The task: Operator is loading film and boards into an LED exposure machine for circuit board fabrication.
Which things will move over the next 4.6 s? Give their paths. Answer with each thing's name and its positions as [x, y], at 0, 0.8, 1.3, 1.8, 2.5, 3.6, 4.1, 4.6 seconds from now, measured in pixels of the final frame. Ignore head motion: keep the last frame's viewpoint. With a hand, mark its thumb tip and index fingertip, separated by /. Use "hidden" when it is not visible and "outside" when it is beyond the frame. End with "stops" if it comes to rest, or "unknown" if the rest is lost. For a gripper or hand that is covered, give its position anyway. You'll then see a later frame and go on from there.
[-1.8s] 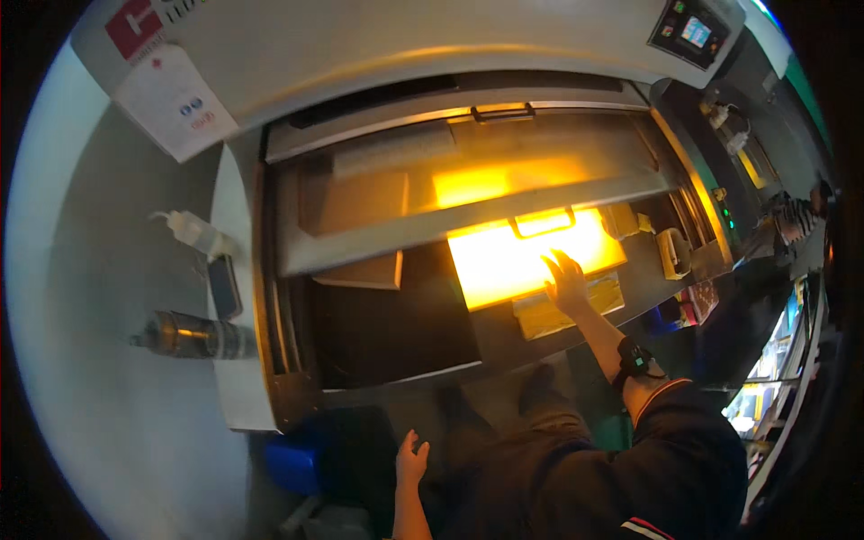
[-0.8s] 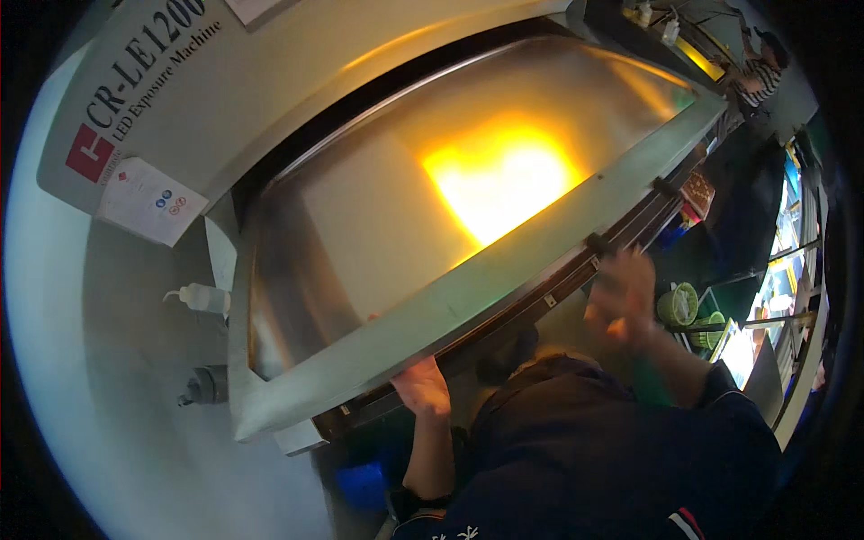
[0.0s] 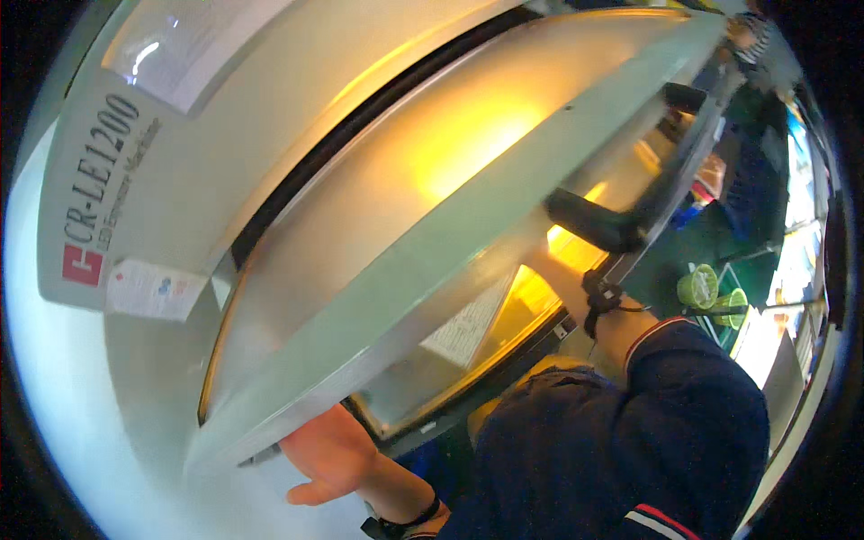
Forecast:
exposure frame with clear lid and black handle: [432, 202] [525, 502] [525, 502] [525, 502] [525, 502] [525, 502] [525, 502] outside
beige patterned circuit panel: [466, 321] [675, 435] outside hidden hidden hidden hidden hidden
beige patterned circuit panel: hidden outside outside outside [645, 480] [508, 484] stops
beige patterned circuit panel: hidden hidden hidden hidden [715, 339] [581, 376] [578, 390] [556, 377]
left hand: [290, 517]/[252, 405] [522, 349]/[501, 311] outside outside [563, 491]/[565, 479] [518, 497]/[504, 490] [516, 495]/[505, 488] [529, 495]/[513, 492]
right hand: [502, 262]/[513, 234] [616, 488]/[610, 481] [580, 536]/[586, 531] outside [662, 485]/[659, 478] [605, 406]/[601, 382] [607, 423]/[607, 406] [680, 508]/[689, 510]

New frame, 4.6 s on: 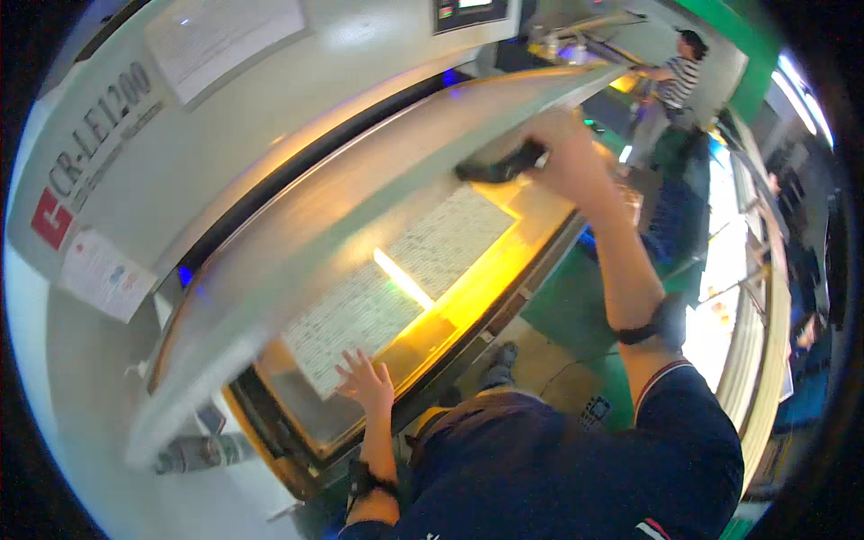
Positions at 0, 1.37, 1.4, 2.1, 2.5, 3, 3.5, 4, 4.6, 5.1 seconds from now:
exposure frame with clear lid and black handle: [365, 209] [394, 252] [406, 250] [394, 263] stops
beige patterned circuit panel: [354, 321] [324, 298] stops
yellow squeegee with blue edge: hidden hidden hidden hidden [548, 317] [515, 355] [337, 310] [278, 254] [337, 322] [304, 222]
left hand: [383, 366]/[364, 349] [444, 338]/[391, 327] [451, 335]/[393, 326] [452, 349]/[389, 336] [446, 343]/[383, 333] [496, 406]/[466, 375] [302, 354]/[302, 335] [252, 293]/[248, 267] [310, 370]/[301, 345] [275, 264]/[271, 239]
right hand: [522, 164]/[524, 140] [542, 376]/[535, 375] [545, 373]/[537, 372] [527, 306]/[519, 297] [571, 317]/[559, 313] [561, 322]/[544, 317] [383, 280]/[357, 276] [313, 233]/[297, 228] [382, 298]/[361, 292] [343, 208]/[321, 196]

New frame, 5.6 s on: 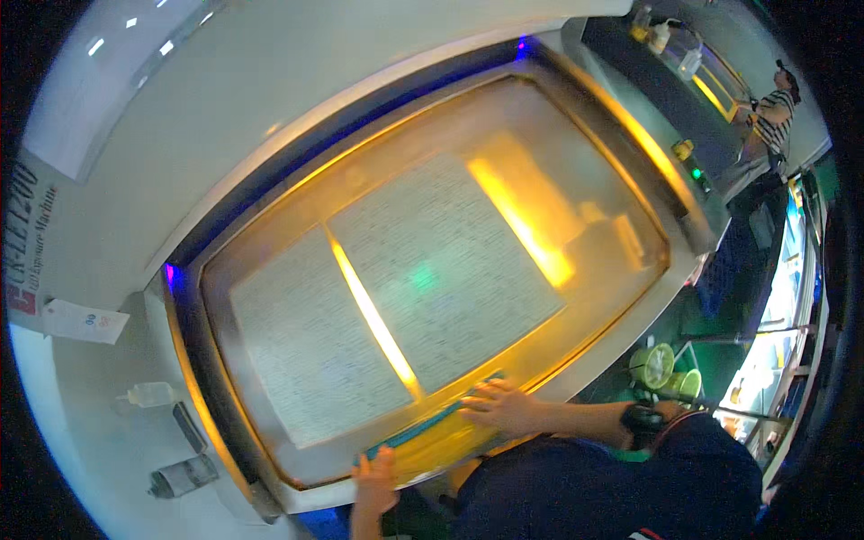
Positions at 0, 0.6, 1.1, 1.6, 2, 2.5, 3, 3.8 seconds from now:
yellow squeegee with blue edge: [435, 435] [488, 260] [417, 186] [486, 353] [352, 178] [469, 337] [525, 347] [541, 361]
left hand: [394, 483]/[391, 452] [447, 311]/[443, 278] [370, 228]/[367, 195] [430, 405]/[430, 369] [312, 221]/[307, 189] [423, 384]/[416, 359] [487, 415]/[479, 382] [485, 417]/[484, 382]
right hand: [485, 424]/[460, 413] [554, 242]/[524, 232] [469, 169]/[444, 158] [547, 332]/[521, 322] [406, 161]/[377, 148] [525, 315]/[501, 303] [654, 202]/[668, 176] [607, 274]/[610, 250]

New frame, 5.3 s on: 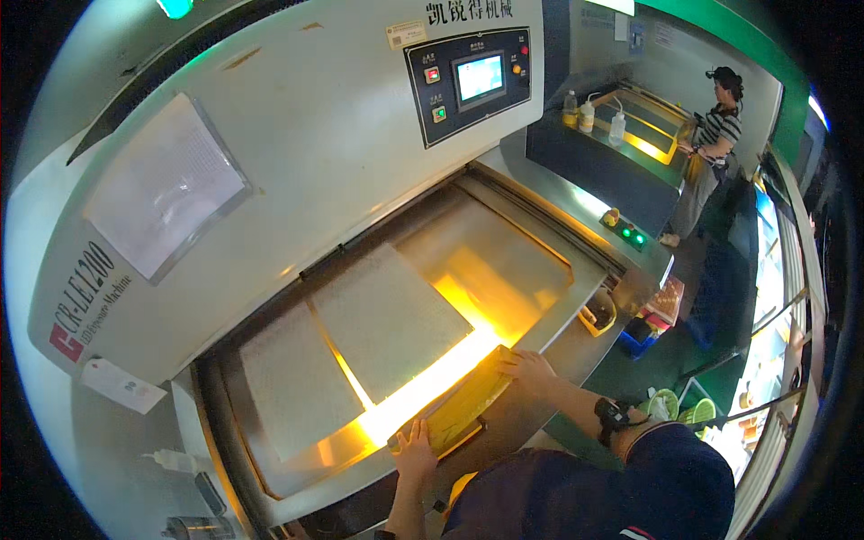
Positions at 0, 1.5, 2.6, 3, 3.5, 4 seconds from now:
exposure frame with clear lid and black handle: hidden [434, 337] [410, 305] [262, 374] stops
yellow squeegee with blue edge: [459, 402] [490, 444] hidden hidden hidden hidden
large black sheet: hidden [316, 406] [316, 406] [359, 425] [347, 466] [349, 391]
small dark circuit panel: hidden [415, 315] [415, 315] [414, 343] [454, 358] [497, 373]
small dark circuit panel: hidden [487, 271] [538, 302] [479, 325] [480, 384] [501, 395]
left hand: [430, 453]/[424, 425] [423, 492]/[445, 483] [412, 472]/[392, 435] [376, 509]/[353, 492] [462, 429]/[435, 403] [432, 419]/[421, 404]
right hand: [514, 381]/[499, 370] [558, 451]/[542, 445] [574, 311]/[584, 300] [521, 335]/[525, 326] [496, 348]/[514, 343] [518, 412]/[533, 422]

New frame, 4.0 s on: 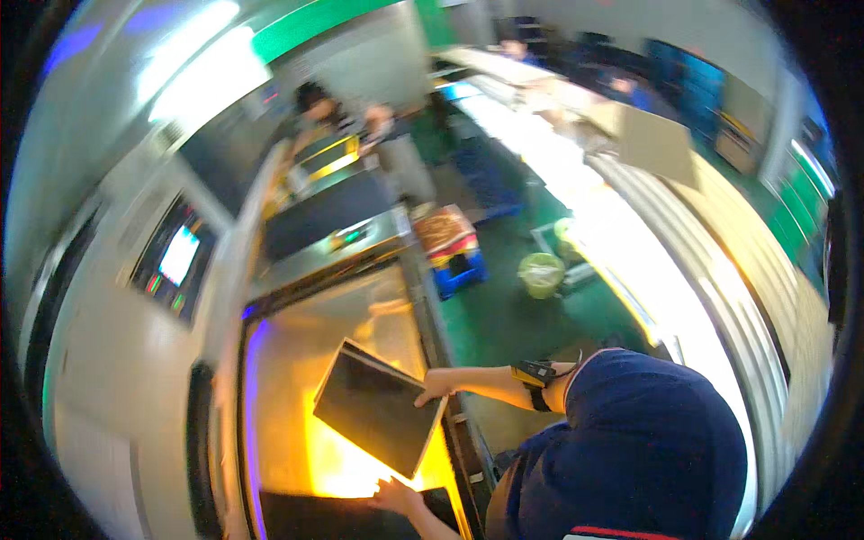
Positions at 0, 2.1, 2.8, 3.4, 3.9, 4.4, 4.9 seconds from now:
exposure frame with clear lid and black handle: [229, 351] [229, 351] [229, 351] [229, 351] [229, 351] [229, 351] [259, 497]
large black sheet: [337, 520] [356, 532] [361, 539] outside outside outside outside
grey-green circuit panel: [657, 146] [666, 150] [512, 178] [373, 476] outside hidden hidden
left hand: [398, 473]/[381, 475] [454, 507]/[420, 522] outside outside outside outside outside
right hand: [419, 403]/[442, 395] [664, 186]/[661, 175] [607, 204]/[600, 191] [455, 439]/[439, 452] outside [458, 468]/[433, 470] [285, 475]/[256, 454]

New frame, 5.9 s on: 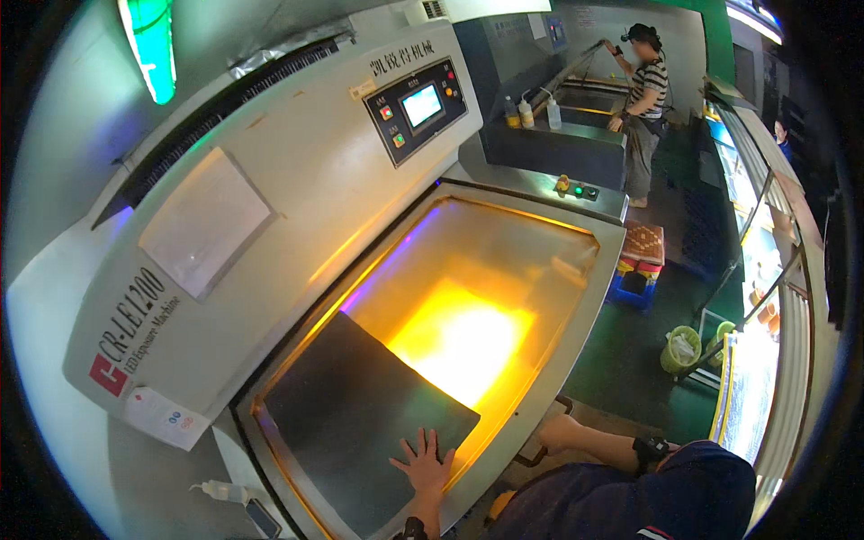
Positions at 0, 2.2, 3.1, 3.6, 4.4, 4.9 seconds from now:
exposure frame with clear lid and black handle: [432, 351] [431, 390] stops
yellow squeegee with blue edge: hidden [518, 417] [302, 376] [431, 491] [317, 356] [359, 395]
left hand: [454, 451]/[431, 432] [488, 488]/[462, 451] [284, 417]/[276, 391] outside/[397, 513] [291, 396]/[289, 375] [334, 434]/[327, 413]
right hand: [552, 455]/[555, 444] [569, 372]/[549, 372] [336, 349]/[313, 347] [479, 443]/[451, 447] [349, 327]/[329, 329] [384, 367]/[377, 364]

